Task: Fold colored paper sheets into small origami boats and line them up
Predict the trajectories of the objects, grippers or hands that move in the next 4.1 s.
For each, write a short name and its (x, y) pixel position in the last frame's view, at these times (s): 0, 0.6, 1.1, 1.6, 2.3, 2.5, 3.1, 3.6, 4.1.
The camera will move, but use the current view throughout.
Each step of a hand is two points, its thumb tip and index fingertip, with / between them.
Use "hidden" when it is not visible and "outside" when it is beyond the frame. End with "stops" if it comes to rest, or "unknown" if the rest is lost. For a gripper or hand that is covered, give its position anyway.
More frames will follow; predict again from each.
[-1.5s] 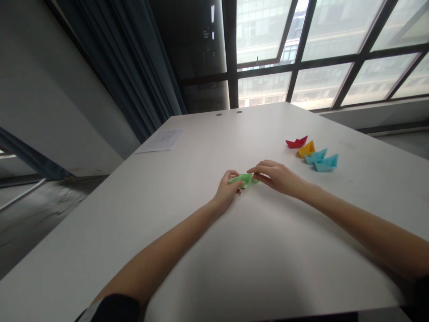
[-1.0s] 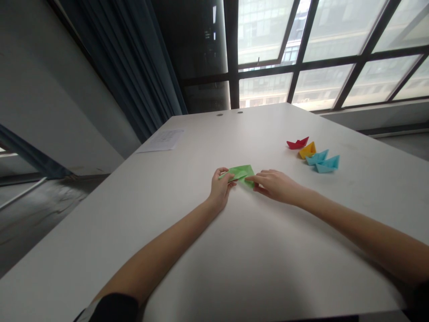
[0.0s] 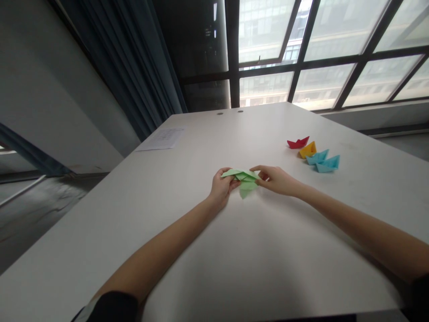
left hand: (236, 176)/(231, 170) (246, 178)/(232, 168) (241, 178)/(229, 167) (249, 177)/(233, 161) (248, 183)/(243, 168) (245, 182)/(244, 171) (236, 182)/(240, 171) (237, 176)/(236, 176) (243, 175)/(240, 179)
right hand: (259, 181)/(250, 173) (253, 179)/(247, 174) (256, 186)/(248, 173) (249, 183)/(249, 181) (261, 178)/(258, 183) (262, 177)/(258, 182) (267, 172)/(270, 180) (266, 173)/(268, 180) (264, 175)/(266, 180)

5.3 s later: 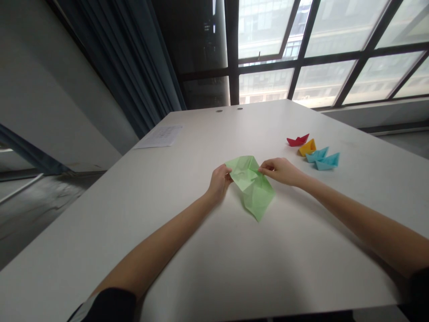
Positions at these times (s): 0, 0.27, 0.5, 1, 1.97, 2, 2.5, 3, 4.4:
green origami paper: (251, 185) (247, 186) (243, 179) (244, 183) (249, 178) (249, 176) (249, 165) (250, 178) (214, 176)
blue origami paper boat: (328, 163) (328, 163) (328, 163) (328, 163) (328, 163) (328, 163) (328, 163) (328, 163) (304, 170)
left hand: (232, 171)/(233, 169) (226, 171)/(226, 171) (222, 173)/(222, 172) (229, 174)/(228, 164) (239, 180)/(233, 163) (238, 180)/(232, 163) (228, 178)/(221, 162) (226, 177)/(224, 163) (225, 195)/(225, 182)
right hand: (259, 169)/(262, 175) (265, 163)/(266, 166) (272, 161)/(273, 164) (268, 168)/(264, 169) (266, 166)/(262, 159) (267, 164)/(263, 157) (281, 157)/(280, 150) (278, 167)/(275, 162) (297, 162)/(296, 159)

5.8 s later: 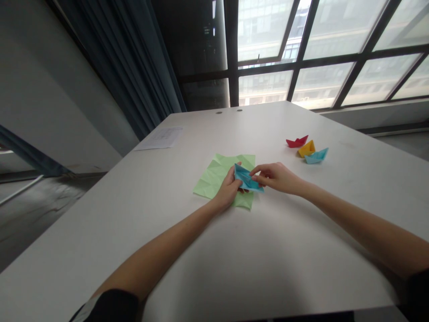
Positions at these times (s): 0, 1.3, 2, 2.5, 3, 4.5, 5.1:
blue origami paper boat: (247, 179) (250, 178) (244, 179) (246, 178) (238, 173) (242, 173) (253, 179)
left hand: (244, 182)/(241, 163) (248, 187)/(246, 175) (242, 171)/(240, 185) (239, 168)/(245, 178) (226, 167)/(234, 170) (223, 164)/(232, 166) (247, 171)/(247, 169)
right hand: (253, 179)/(251, 179) (266, 161)/(266, 162) (253, 182)/(255, 168) (255, 182)/(257, 182) (254, 177)/(253, 176) (258, 180)/(254, 170) (256, 177)/(253, 176)

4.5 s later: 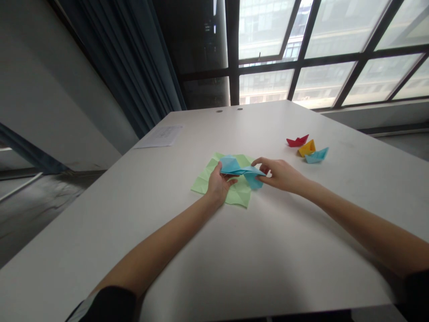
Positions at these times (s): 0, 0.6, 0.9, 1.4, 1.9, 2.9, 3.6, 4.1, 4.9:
blue origami paper boat: (241, 171) (252, 177) (251, 171) (250, 165) (248, 168) (251, 175) (257, 170) (240, 155) (241, 155)
left hand: (222, 162)/(231, 165) (246, 169)/(246, 167) (247, 176)/(244, 166) (233, 168)/(234, 168) (235, 167)/(231, 168) (237, 168)/(230, 167) (242, 176)/(240, 174) (236, 168)/(230, 167) (235, 172)/(233, 171)
right hand: (257, 178)/(253, 169) (255, 176)/(252, 175) (258, 168)/(255, 169) (262, 160)/(264, 154) (258, 168)/(259, 171) (257, 171)/(256, 169) (262, 160)/(263, 161) (254, 168)/(256, 171) (261, 165)/(264, 170)

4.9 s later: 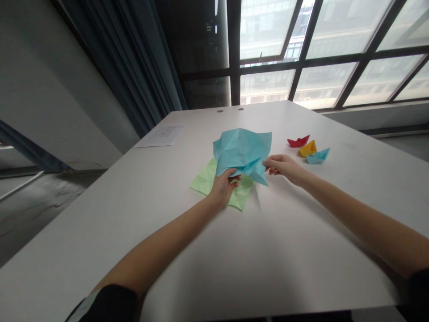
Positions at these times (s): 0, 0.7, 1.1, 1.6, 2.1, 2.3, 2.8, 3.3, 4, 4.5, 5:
blue origami paper boat: (243, 154) (250, 160) (251, 160) (249, 161) (235, 165) (234, 174) (236, 173) (229, 174) (218, 163) stops
blue origami paper boat: (318, 157) (318, 157) (318, 157) (318, 157) (318, 157) (318, 157) (318, 157) (321, 154) (251, 154) (248, 166) (247, 169)
left hand: (237, 169)/(235, 169) (233, 169)/(225, 167) (231, 158)/(228, 169) (234, 165)/(232, 168) (203, 165)/(199, 167) (201, 172)/(201, 170) (236, 189)/(235, 175) (241, 191)/(230, 175) (248, 170)/(244, 164) (253, 178)/(251, 169) (246, 176)/(247, 171)
right hand: (262, 163)/(266, 168) (272, 151)/(277, 156) (270, 147)/(272, 153) (269, 151)/(270, 155) (258, 172)/(263, 179) (258, 179)/(262, 185) (270, 164)/(275, 165) (306, 163)/(308, 160) (262, 169)/(264, 168) (255, 170)/(254, 170) (255, 171)/(255, 174)

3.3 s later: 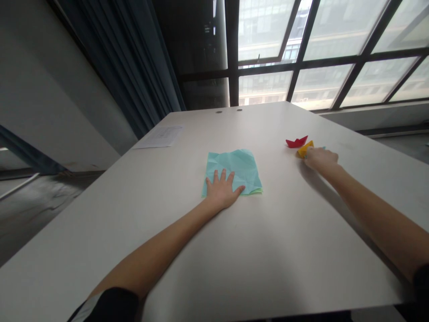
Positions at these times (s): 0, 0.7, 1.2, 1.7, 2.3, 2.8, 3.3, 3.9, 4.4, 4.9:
blue origami paper boat: (233, 170) (223, 159) stops
blue origami paper boat: (320, 150) (257, 147) (254, 158) (253, 162) (247, 156) (251, 154) (258, 165) (264, 168) (259, 168) (260, 165)
left hand: (245, 186)/(233, 172) (251, 166)/(247, 160) (257, 173)/(254, 165) (249, 172)/(250, 167) (239, 168)/(239, 165) (237, 163)/(237, 160) (244, 167)/(246, 161) (250, 168)/(251, 168) (235, 154)/(232, 156) (226, 147)/(232, 155)
right hand: (306, 160)/(307, 157) (265, 164)/(267, 163) (258, 165)/(257, 166) (259, 166)/(258, 169) (269, 158)/(269, 161) (275, 154)/(275, 157) (264, 165)/(260, 163) (266, 162)/(264, 162) (273, 165)/(268, 165) (268, 162)/(271, 165)

